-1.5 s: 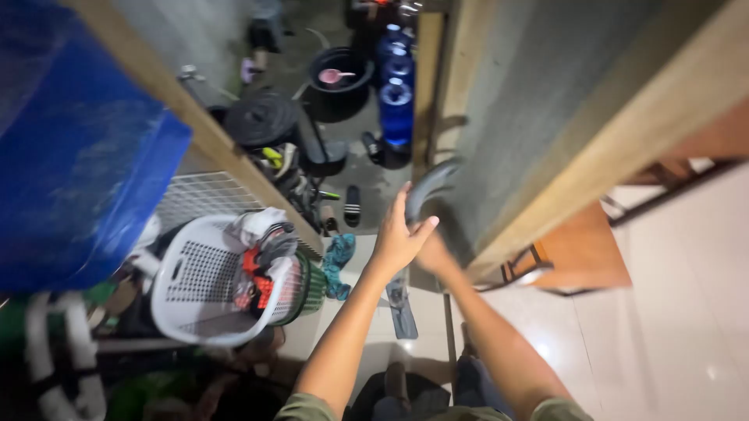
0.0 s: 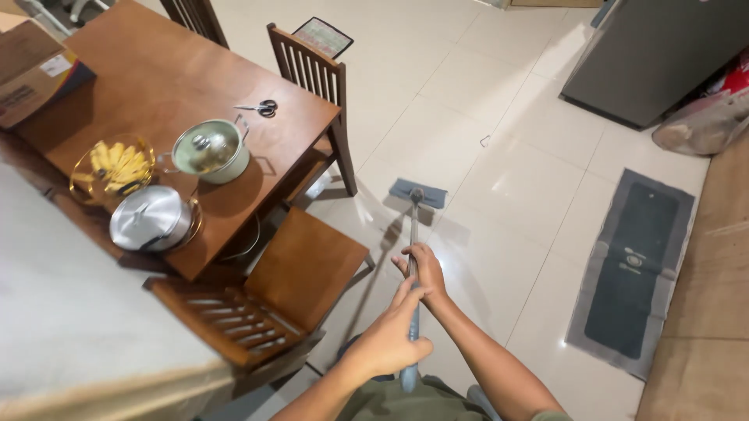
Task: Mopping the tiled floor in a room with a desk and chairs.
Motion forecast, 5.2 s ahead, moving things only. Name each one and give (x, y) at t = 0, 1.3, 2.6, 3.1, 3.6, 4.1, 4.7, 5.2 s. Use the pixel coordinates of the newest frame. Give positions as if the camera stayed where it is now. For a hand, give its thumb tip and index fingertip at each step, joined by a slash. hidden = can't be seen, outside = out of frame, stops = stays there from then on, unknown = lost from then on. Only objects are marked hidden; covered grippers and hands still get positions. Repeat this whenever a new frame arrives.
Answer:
flat mop with gray-blue handle: (414, 232) outside outside outside outside outside outside outside
left hand: (421, 347)/(429, 293) outside outside outside outside outside outside outside
right hand: (396, 260)/(406, 253) outside outside outside outside outside outside outside

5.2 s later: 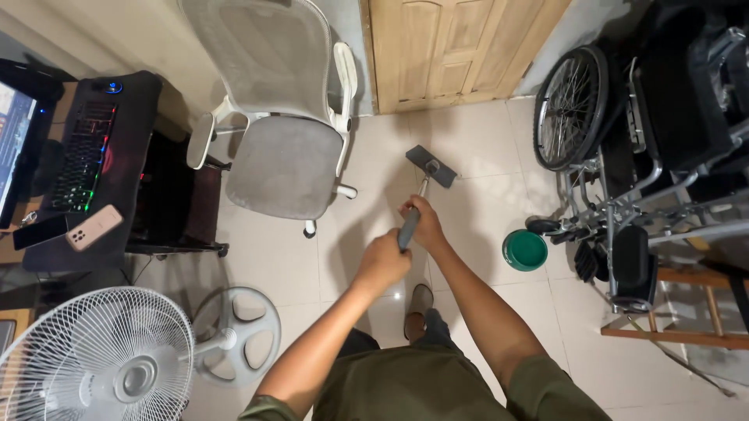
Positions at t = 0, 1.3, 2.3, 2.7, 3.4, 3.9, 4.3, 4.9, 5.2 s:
flat mop with gray-blue handle: (423, 194) (394, 160) (433, 132) (436, 118) (385, 84) (421, 78) (436, 98) (436, 92) (427, 87)
left hand: (406, 252)/(401, 242) (359, 196)/(361, 189) (392, 175)/(398, 168) (379, 156)/(394, 148) (310, 91)/(326, 90) (357, 90)/(379, 88) (362, 104)/(387, 100) (358, 92)/(381, 91) (353, 85)/(367, 80)
right hand: (398, 210)/(405, 209) (379, 169)/(385, 174) (414, 160)/(419, 150) (410, 152)/(414, 153) (355, 117)/(357, 116) (397, 104)/(400, 104) (401, 123)/(402, 124) (396, 116)/(404, 122) (392, 106)/(394, 115)

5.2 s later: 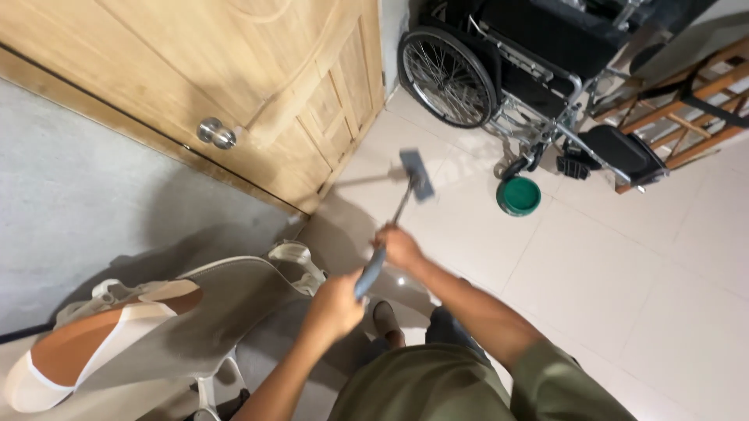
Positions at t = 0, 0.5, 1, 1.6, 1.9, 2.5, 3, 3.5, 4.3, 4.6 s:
flat mop with gray-blue handle: (398, 213) (444, 222) (404, 201) (429, 176) (466, 173) (374, 221) (367, 237) (375, 239) (338, 239) (381, 194)
left hand: (364, 298)/(366, 278) (400, 311)/(410, 277) (380, 288)/(375, 260) (397, 242)/(410, 222) (416, 239)/(432, 220) (328, 296)/(324, 280) (324, 330)/(319, 296) (341, 341)/(341, 309) (294, 338)/(290, 301) (358, 284)/(348, 253)
right hand: (372, 244)/(382, 249) (415, 256)/(424, 258) (379, 236)/(391, 238) (408, 206)/(417, 206) (442, 199)/(445, 196) (351, 243)/(360, 248) (341, 262)/(354, 264) (357, 267)/(367, 270) (316, 279)/(332, 275) (372, 240)/(367, 238)

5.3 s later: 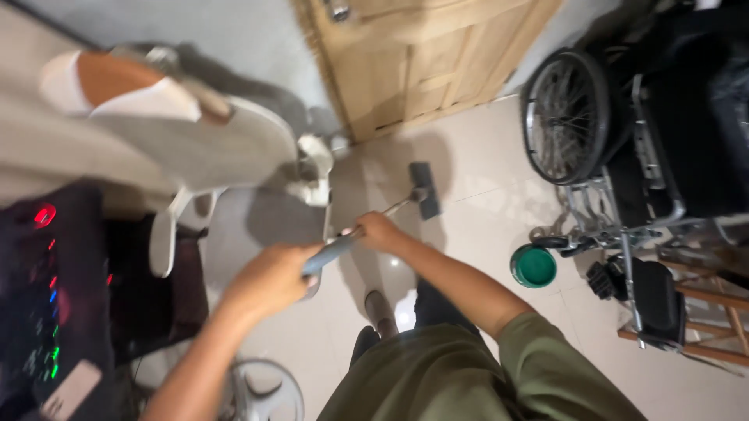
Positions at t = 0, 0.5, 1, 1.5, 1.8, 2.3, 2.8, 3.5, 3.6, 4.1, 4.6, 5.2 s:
flat mop with gray-blue handle: (390, 210) (430, 235) (466, 222) (396, 224) (455, 180) (367, 211) (401, 211) (519, 200) (536, 203) (502, 242) (524, 244) (529, 225)
left hand: (312, 279)/(329, 251) (357, 323)/(368, 283) (409, 295)/(426, 262) (346, 321)/(360, 271) (414, 262)/(428, 224) (327, 293)/(347, 252) (358, 301)/(382, 255) (478, 280)/(506, 242) (487, 286)/(515, 250) (437, 317)/(466, 280) (466, 321)/(480, 280) (461, 281)/(481, 248)
right hand: (359, 237)/(358, 232) (391, 265)/(395, 261) (427, 237)/(427, 241) (363, 252)/(372, 252) (432, 207)/(434, 206) (340, 235)/(341, 234) (373, 236)/(383, 233) (481, 225)/(488, 226) (493, 227)/(501, 228) (453, 253)/(461, 257) (479, 261)/(480, 258) (480, 233)/(485, 238)

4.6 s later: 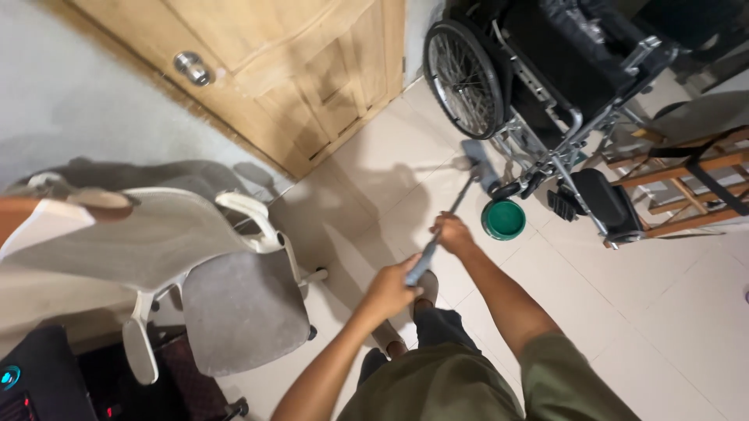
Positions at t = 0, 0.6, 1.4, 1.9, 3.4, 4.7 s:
flat mop with gray-blue handle: (456, 202) (451, 184) (441, 298) (496, 323) (557, 309) (640, 314)
left hand: (422, 293)/(420, 251) (402, 259)/(409, 222) (329, 336)/(371, 305) (405, 377)/(440, 345) (498, 385)/(491, 363) (575, 363)/(584, 353)
right hand: (435, 235)/(435, 232) (422, 209)/(429, 212) (398, 301)/(398, 300) (446, 311)/(449, 321) (497, 316)/(498, 314) (579, 319)/(581, 318)

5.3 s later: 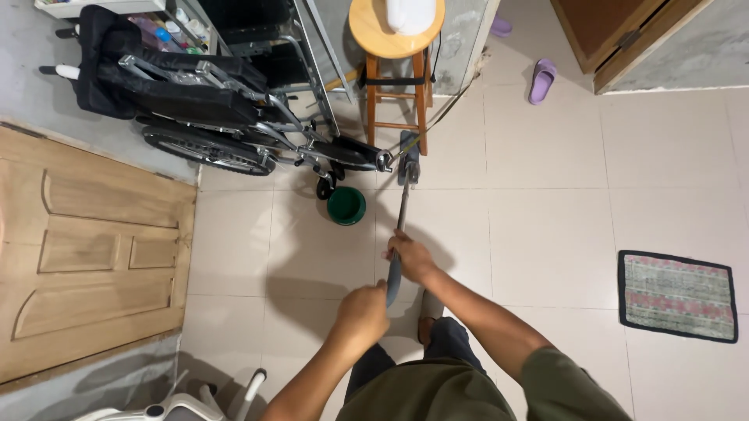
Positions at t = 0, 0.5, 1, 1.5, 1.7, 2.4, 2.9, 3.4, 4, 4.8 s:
flat mop with gray-blue handle: (403, 214) (380, 237) (368, 242) (370, 243) (381, 221) (393, 204) (395, 205) (416, 230) (435, 215) (456, 194)
left hand: (373, 311)/(379, 295) (362, 333)/(351, 322) (348, 336)/(335, 324) (351, 336)/(340, 316) (372, 311)/(362, 295) (374, 287)/(374, 273) (376, 292)/(378, 280) (388, 319)/(385, 299) (399, 302)/(401, 290) (435, 277)/(436, 263)
right hand: (384, 254)/(393, 253) (361, 274)/(372, 271) (351, 276)/(359, 274) (356, 276)/(361, 274) (375, 255)/(372, 254) (387, 237)/(382, 232) (388, 238)/(387, 233) (404, 255)/(402, 255) (417, 243)/(416, 240) (434, 230)/(441, 227)

